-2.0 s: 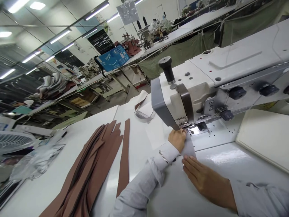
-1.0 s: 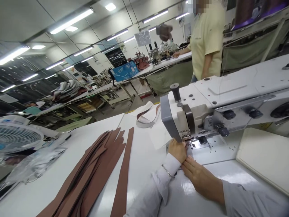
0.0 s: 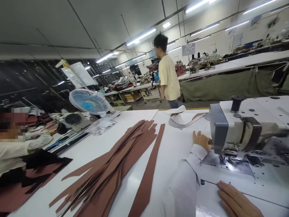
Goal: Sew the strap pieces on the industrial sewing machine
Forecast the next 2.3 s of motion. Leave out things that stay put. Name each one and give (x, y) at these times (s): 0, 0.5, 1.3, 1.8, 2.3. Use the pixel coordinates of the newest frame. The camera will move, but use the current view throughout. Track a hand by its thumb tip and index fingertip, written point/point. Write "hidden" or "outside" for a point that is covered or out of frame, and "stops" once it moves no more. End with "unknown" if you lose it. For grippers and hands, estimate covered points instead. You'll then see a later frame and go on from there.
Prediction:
brown strap piece with grey backing: (186, 119) (193, 124) stops
brown strap piece with grey backing: (151, 168) (154, 159) (157, 164) stops
left hand: (209, 145)/(209, 142) (161, 163)/(158, 154) (153, 178)/(151, 164) stops

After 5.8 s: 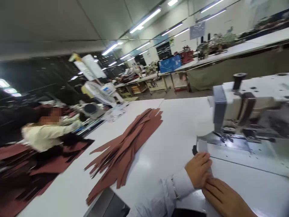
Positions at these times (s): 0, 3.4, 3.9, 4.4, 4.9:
brown strap piece with grey backing: (207, 169) hidden hidden (221, 170) (227, 178)

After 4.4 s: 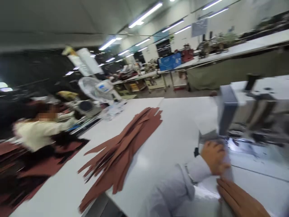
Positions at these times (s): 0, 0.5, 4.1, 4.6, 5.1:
brown strap piece with grey backing: (227, 175) (234, 184) hidden hidden (225, 208)
thin white sheet: (211, 125) (211, 125) (211, 125) (205, 165) (200, 174)
right hand: (232, 202)/(217, 190) (233, 193)/(222, 185) unknown

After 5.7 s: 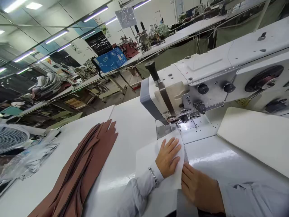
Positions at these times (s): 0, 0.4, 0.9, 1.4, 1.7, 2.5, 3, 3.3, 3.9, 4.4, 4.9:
brown strap piece with grey backing: (184, 196) (184, 199) (185, 199) (185, 198) (184, 198) (182, 197) (180, 186) (182, 186) (179, 179) (178, 172) (178, 161)
thin white sheet: (160, 164) (161, 165) (161, 166) (161, 165) (161, 166) (160, 166) (156, 155) (154, 153) (149, 147) (149, 139) (149, 134)
left hand: (177, 157)/(181, 146) (181, 156)/(183, 149) (184, 155)/(183, 148) (184, 154)/(183, 148) (185, 156)/(183, 148) (185, 159)/(183, 140) (182, 150)/(179, 136) (187, 152)/(179, 138) (174, 152)/(178, 137) (173, 146)/(178, 134) (173, 142)/(178, 134)
right hand: (182, 185)/(178, 178) (182, 185)/(179, 180) (182, 184)/(178, 180) (183, 186)/(177, 181) (182, 185)/(176, 180) (181, 184)/(173, 175) (181, 176)/(175, 171) (180, 178)/(175, 172) (180, 175)/(173, 165) (178, 167)/(172, 158) (175, 167)/(170, 158)

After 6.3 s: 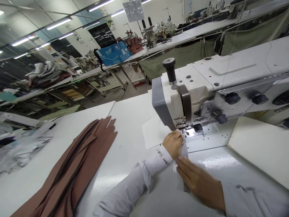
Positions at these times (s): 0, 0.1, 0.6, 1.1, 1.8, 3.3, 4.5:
brown strap piece with grey backing: (184, 152) (184, 153) (183, 144) (182, 138) (181, 135) hidden hidden
brown strap piece with grey backing: hidden hidden hidden hidden hidden (121, 182) (189, 179)
left hand: (183, 141)/(184, 137) (183, 140)/(184, 137) (185, 147)/(185, 141) (181, 138)/(182, 134) (181, 140)/(181, 133) (120, 193)/(127, 182) (186, 148)/(184, 138)
right hand: (183, 173)/(174, 165) (187, 176)/(177, 170) (186, 166)/(177, 165) (181, 154)/(175, 154) (188, 170)/(181, 171) (174, 193)/(162, 186) (191, 176)/(178, 167)

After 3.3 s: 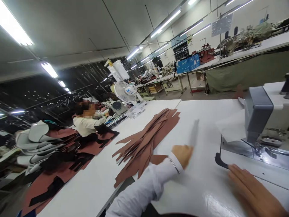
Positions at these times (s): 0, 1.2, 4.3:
thin white sheet: (231, 127) (231, 127) (242, 168)
brown strap piece with grey backing: (186, 151) (255, 195) outside
left hand: (185, 156)/(189, 153) (256, 166)/(257, 156) (232, 183)/(231, 182)
right hand: (232, 191)/(223, 173) (259, 194)/(242, 175) (242, 196)/(238, 185)

